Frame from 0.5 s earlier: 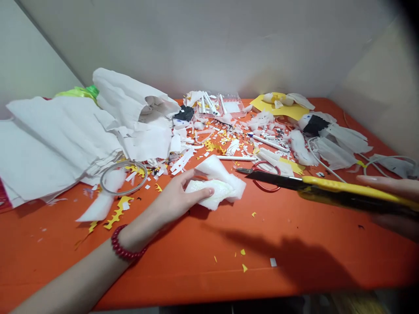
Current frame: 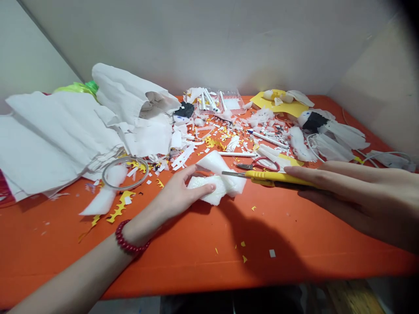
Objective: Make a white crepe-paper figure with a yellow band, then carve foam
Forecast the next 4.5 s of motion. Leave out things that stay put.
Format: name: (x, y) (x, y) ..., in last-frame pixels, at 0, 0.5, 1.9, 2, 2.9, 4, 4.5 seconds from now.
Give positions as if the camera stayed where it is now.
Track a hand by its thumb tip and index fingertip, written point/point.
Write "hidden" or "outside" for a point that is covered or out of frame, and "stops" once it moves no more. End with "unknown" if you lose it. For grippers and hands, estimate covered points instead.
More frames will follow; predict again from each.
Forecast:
white foam piece: (218, 181) (219, 182) (226, 190) (227, 189) (218, 172) (229, 169) (230, 171)
yellow utility knife: (278, 180) (257, 176) (287, 211) (289, 214) (281, 187) (288, 183) (286, 174)
left hand: (219, 185)/(214, 177) (220, 192)/(212, 180) (225, 211)/(219, 192) (226, 212)/(219, 192) (217, 195)/(215, 181) (222, 194)/(219, 175) (217, 197)/(217, 178)
right hand: (312, 196)/(287, 172) (305, 173)/(278, 170) unknown

